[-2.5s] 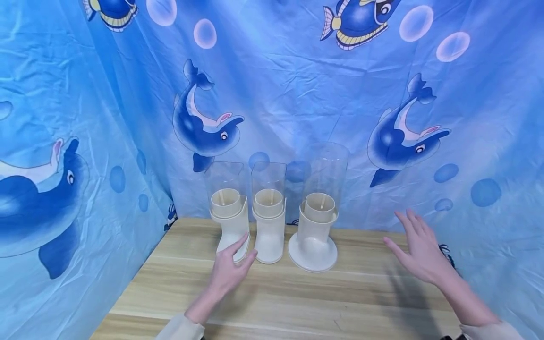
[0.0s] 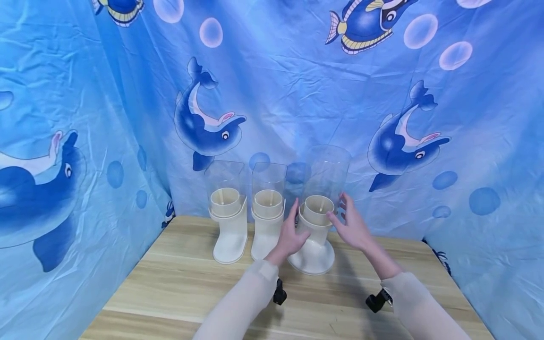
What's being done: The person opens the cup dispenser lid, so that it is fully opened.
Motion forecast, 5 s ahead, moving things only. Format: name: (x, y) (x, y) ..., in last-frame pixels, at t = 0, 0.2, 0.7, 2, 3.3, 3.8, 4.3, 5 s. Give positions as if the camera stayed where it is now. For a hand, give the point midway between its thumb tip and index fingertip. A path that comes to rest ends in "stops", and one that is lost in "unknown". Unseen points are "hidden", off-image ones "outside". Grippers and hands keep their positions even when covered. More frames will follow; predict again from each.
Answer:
cream cup dispenser stand with round base: (314, 233) (314, 234) (315, 236) (316, 265) (307, 291) stops
clear cylindrical dispenser cover: (325, 181) (325, 182) (327, 182) (334, 201) (322, 225) stops
left hand: (299, 215) (304, 211) (307, 206) (306, 229) (295, 257) (294, 260) (289, 252) (293, 253)
right hand: (332, 202) (330, 203) (331, 203) (337, 227) (327, 253) (325, 255) (331, 249) (333, 241)

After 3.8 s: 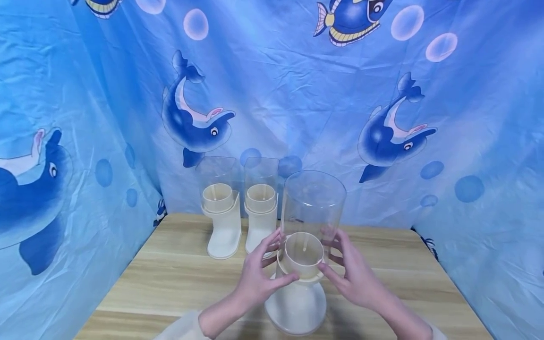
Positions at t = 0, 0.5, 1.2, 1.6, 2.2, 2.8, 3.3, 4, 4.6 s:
left hand: (286, 253) (281, 246) (285, 246) (286, 244) (285, 242) (289, 247) (289, 243) (288, 246) (290, 251)
right hand: (317, 247) (322, 241) (324, 233) (324, 231) (327, 227) (328, 229) (335, 237) (336, 233) (331, 229)

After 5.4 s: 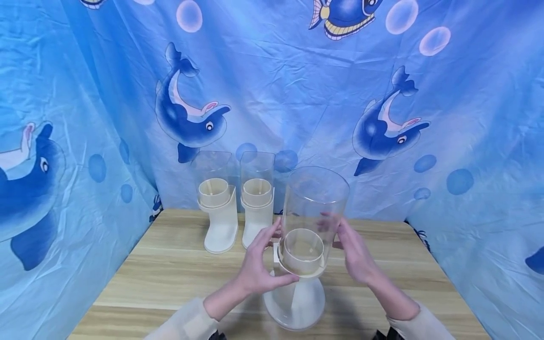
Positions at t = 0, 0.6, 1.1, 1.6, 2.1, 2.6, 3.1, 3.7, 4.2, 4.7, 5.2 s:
clear cylindrical dispenser cover: (312, 217) (313, 218) (314, 219) (315, 218) (316, 218) (318, 214) (360, 192) (366, 181) (362, 182) (357, 193) (351, 203)
left hand: (285, 249) (292, 258) (293, 257) (291, 256) (290, 256) (290, 257) (293, 261) stops
right hand: (328, 218) (317, 205) (321, 210) (320, 204) (323, 208) (326, 204) (374, 173) (378, 165) (368, 170) (360, 179) (353, 188)

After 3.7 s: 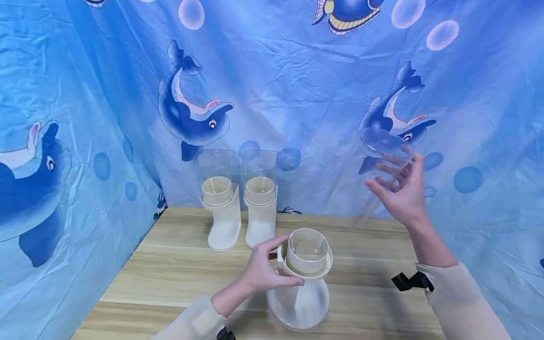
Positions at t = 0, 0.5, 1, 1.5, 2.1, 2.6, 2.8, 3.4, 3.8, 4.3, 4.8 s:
clear cylindrical dispenser cover: (370, 179) (366, 180) (361, 192) (355, 201) (349, 210) (348, 213) (348, 216) stops
right hand: (383, 163) (373, 168) (364, 177) (357, 186) (351, 197) (351, 203) (351, 205) (350, 210) (356, 202) (350, 196) (347, 198)

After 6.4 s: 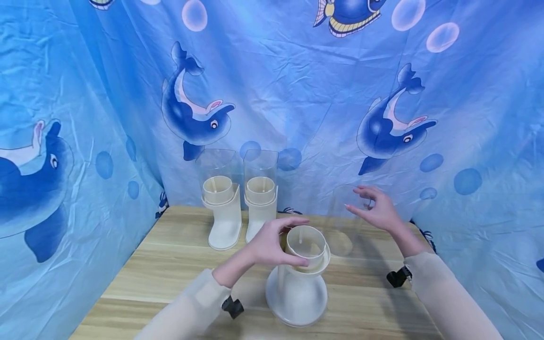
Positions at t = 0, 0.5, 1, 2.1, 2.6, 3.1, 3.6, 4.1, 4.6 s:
cream cup dispenser stand with round base: (301, 276) (300, 278) (300, 276) (303, 241) (303, 224) (308, 218) (307, 217) stops
left hand: (304, 242) (309, 241) (306, 243) (308, 210) (310, 195) (312, 191) (309, 189) (296, 167) (246, 174)
right hand: (348, 198) (348, 198) (348, 198) (348, 198) (349, 197) (356, 196) (356, 196) (354, 183) (329, 162)

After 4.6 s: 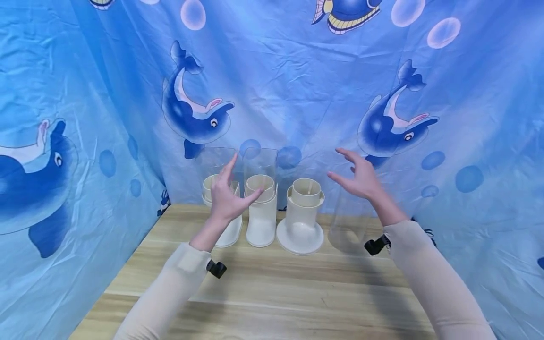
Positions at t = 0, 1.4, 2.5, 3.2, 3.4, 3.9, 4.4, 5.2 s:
boot-shaped cup dispenser with clear top: (261, 199) (255, 199) (292, 237) (297, 248) stops
left hand: (244, 172) (250, 175) (281, 214) (287, 231) (286, 233) (284, 228) stops
right hand: (328, 160) (258, 165) (304, 203) (311, 221) (310, 224) (310, 225) (314, 224) (316, 223)

